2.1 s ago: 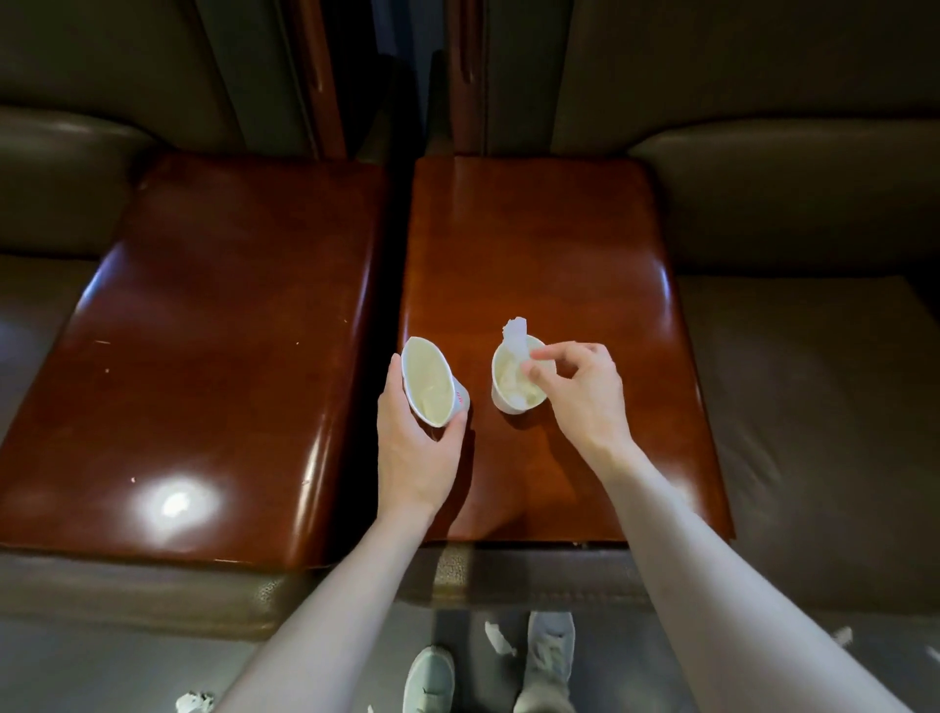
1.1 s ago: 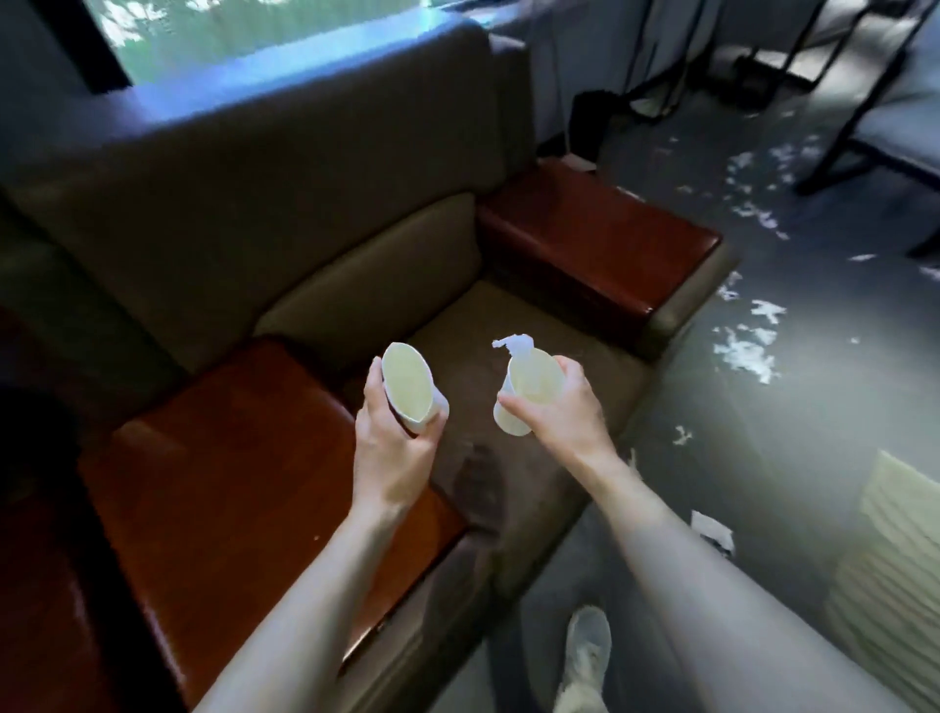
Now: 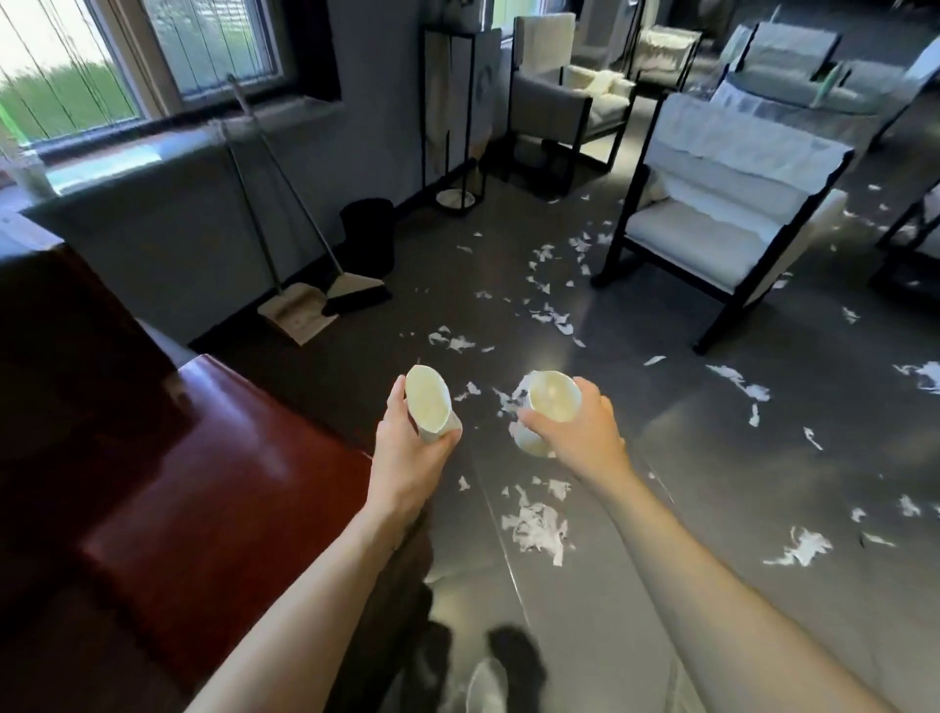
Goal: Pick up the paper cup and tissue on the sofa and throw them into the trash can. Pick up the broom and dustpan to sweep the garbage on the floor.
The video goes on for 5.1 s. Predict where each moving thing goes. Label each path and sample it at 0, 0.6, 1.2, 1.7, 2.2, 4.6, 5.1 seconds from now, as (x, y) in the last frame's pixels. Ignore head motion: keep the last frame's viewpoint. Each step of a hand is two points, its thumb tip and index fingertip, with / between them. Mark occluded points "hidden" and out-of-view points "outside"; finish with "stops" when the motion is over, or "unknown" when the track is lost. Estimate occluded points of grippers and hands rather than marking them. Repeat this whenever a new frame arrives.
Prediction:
squeezed white paper cup: (430, 401) (409, 190) (350, 116) (345, 117) (359, 192) hidden hidden
white paper cup with tissue: (546, 406) (477, 196) (399, 133) (383, 141) (380, 202) hidden (375, 227)
broom with white grip: (301, 206) (301, 206) (301, 206) (301, 206) (301, 206) (290, 106) (295, 42)
beige long-handled dustpan: (295, 309) (295, 309) (295, 309) (295, 309) (295, 309) hidden (303, 244)
left hand: (457, 423)/(406, 370) (428, 202)/(391, 175) (364, 122)/(337, 108) (355, 119)/(336, 108) (369, 195)/(351, 189) unknown
right hand: (518, 404)/(562, 375) (462, 183)/(486, 174) (384, 116)/(403, 112) (365, 119)/(382, 124) (366, 182)/(382, 184) (288, 73)/(287, 68) (333, 22)/(334, 13)

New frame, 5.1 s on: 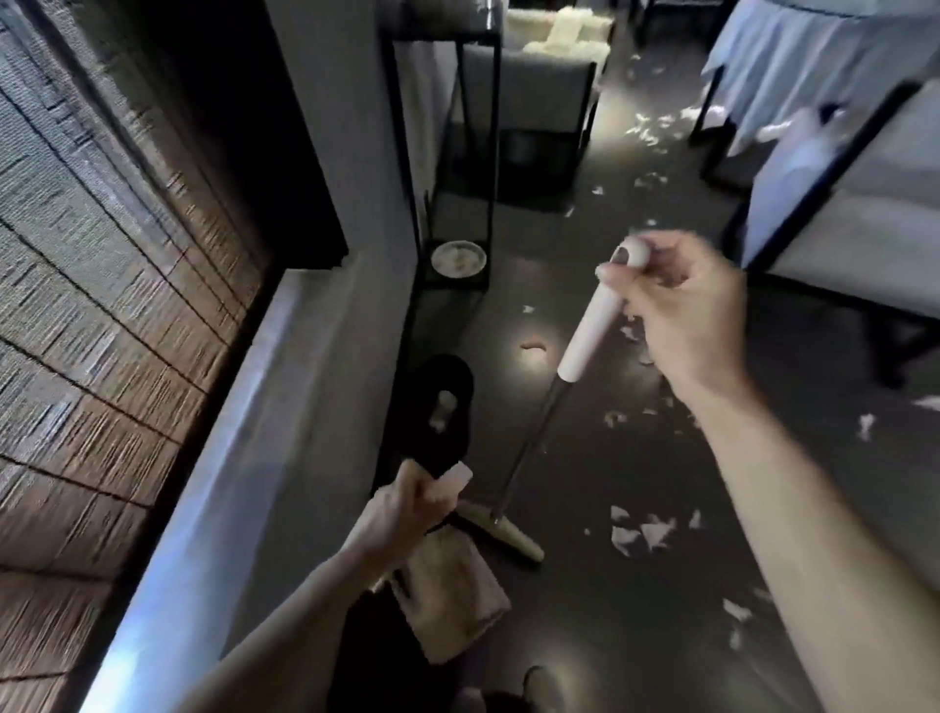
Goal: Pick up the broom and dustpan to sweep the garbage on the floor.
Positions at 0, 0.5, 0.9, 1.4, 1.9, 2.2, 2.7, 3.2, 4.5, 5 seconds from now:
broom with white grip: (546, 412) (649, 378) (621, 480) (627, 508) (582, 502) (576, 507) (604, 496) (818, 563) outside outside
beige long-handled dustpan: (445, 588) (534, 556) (527, 564) (532, 569) (528, 560) (524, 560) (539, 566) (671, 586) outside outside
left hand: (458, 498)/(433, 494) (555, 511)/(567, 479) (547, 518)/(536, 453) (564, 511)/(548, 454) (560, 525)/(537, 459) (543, 525)/(531, 454) (551, 527)/(580, 470) (809, 558)/(903, 506) outside outside
right hand: (599, 263)/(623, 245) (814, 231)/(868, 245) (705, 473)/(713, 463) (716, 559)/(714, 566) (631, 603)/(622, 582) (615, 602)/(604, 594) (654, 603)/(635, 587) outside/(871, 689) outside outside

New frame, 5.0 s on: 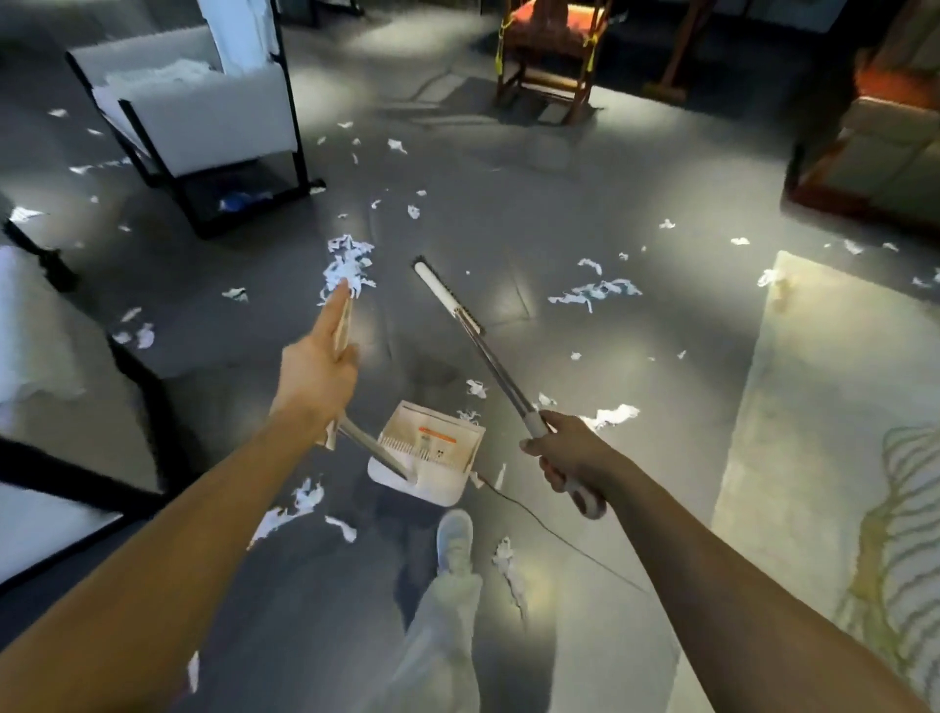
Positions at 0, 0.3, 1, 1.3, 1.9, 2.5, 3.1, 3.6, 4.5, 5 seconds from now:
broom with white grip: (492, 363) (483, 206) (488, 42) (462, 15) outside outside outside outside outside outside
beige long-handled dustpan: (423, 453) (442, 251) (473, 74) (457, 48) outside outside outside outside outside outside
left hand: (344, 344)/(337, 274) (395, 182)/(393, 134) (432, 32)/(429, 2) (421, 14)/outside outside outside outside outside outside outside
right hand: (528, 443)/(526, 430) (501, 250)/(501, 250) (507, 71)/(506, 73) (479, 35)/(479, 38) outside outside outside outside outside outside

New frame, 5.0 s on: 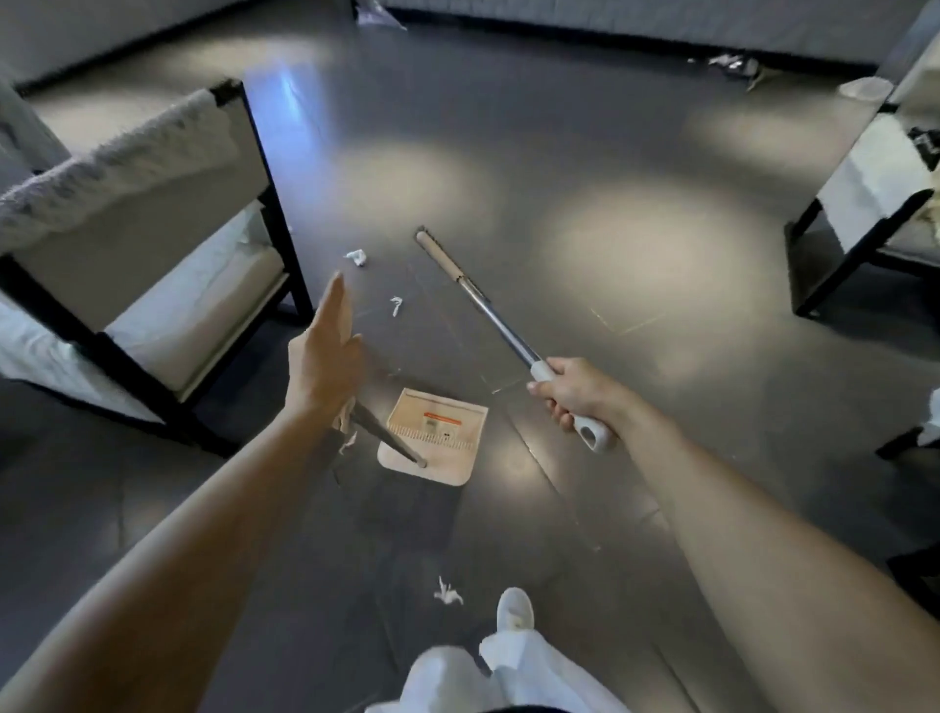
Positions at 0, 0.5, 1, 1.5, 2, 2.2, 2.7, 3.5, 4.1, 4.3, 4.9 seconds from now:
broom with white grip: (499, 322) (431, 107) (374, 33) (276, 6) outside outside outside outside outside outside outside
beige long-handled dustpan: (432, 438) (424, 186) (372, 92) (294, 51) (210, 15) (181, 1) outside outside outside outside outside
left hand: (352, 336)/(333, 273) (365, 127)/(346, 87) (324, 52)/(304, 26) (245, 25)/(222, 4) outside outside outside outside outside outside outside
right hand: (529, 384)/(529, 382) (461, 140)/(460, 137) (403, 52)/(401, 58) (315, 24)/(309, 22) outside outside outside outside outside outside outside

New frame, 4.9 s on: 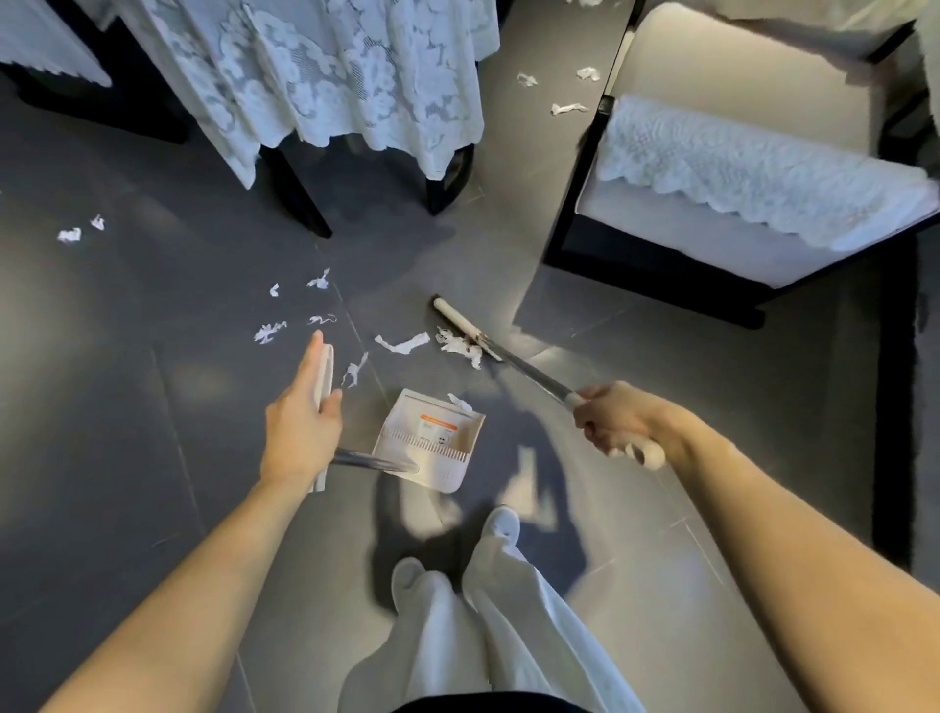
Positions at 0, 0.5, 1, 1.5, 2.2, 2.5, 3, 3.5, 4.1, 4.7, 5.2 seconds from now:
broom with white grip: (519, 363) (498, 340) (466, 388) (425, 333) (419, 372) (368, 374) (226, 416) (145, 349) (157, 239) (37, 265) outside
beige long-handled dustpan: (426, 441) (410, 395) (368, 408) (342, 398) (337, 409) (280, 440) (116, 449) (50, 394) (46, 310) outside outside
left hand: (332, 390)/(316, 330) (338, 340)/(315, 285) (332, 329)/(309, 269) (294, 337)/(273, 276) (271, 359)/(251, 302) (201, 411)/(171, 359) (46, 417)/(15, 363) outside outside outside outside
right hand: (583, 418)/(567, 420) (545, 391)/(541, 404) (537, 431)/(540, 451) (470, 385)/(471, 402) (496, 421)/(487, 406) (435, 412)/(436, 412) (263, 472)/(285, 459) (188, 387)/(199, 383) (186, 276)/(207, 284) (62, 300)/(80, 304) outside/(6, 293)

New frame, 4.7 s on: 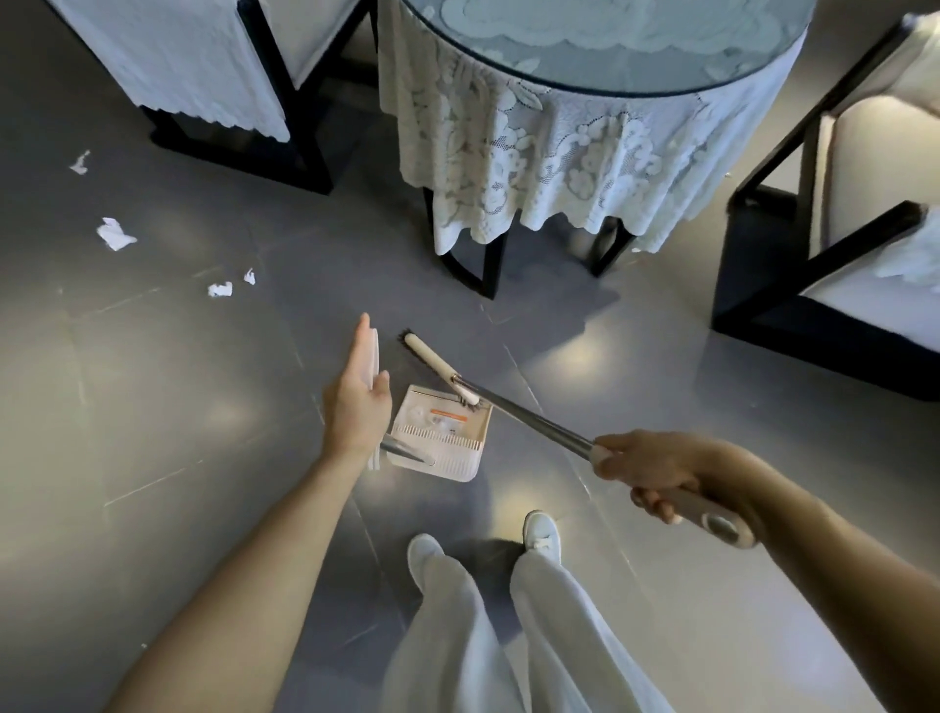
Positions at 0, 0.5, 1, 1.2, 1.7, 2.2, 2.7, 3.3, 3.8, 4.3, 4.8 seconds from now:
broom with white grip: (521, 415) (412, 403) (202, 233) (166, 166) (134, 144) outside outside outside outside outside outside
beige long-handled dustpan: (438, 434) (355, 430) (166, 308) (110, 243) (20, 180) outside outside outside outside outside outside
left hand: (378, 375)/(359, 316) (303, 385)/(276, 326) (72, 295)/(16, 242) (14, 234)/outside outside outside outside outside outside outside outside
right hand: (599, 468)/(590, 465) (462, 443)/(467, 440) (263, 255)/(266, 264) (212, 186)/(223, 196) (168, 175)/(169, 177) (1, 165)/(15, 169) outside/(14, 140) outside outside outside outside

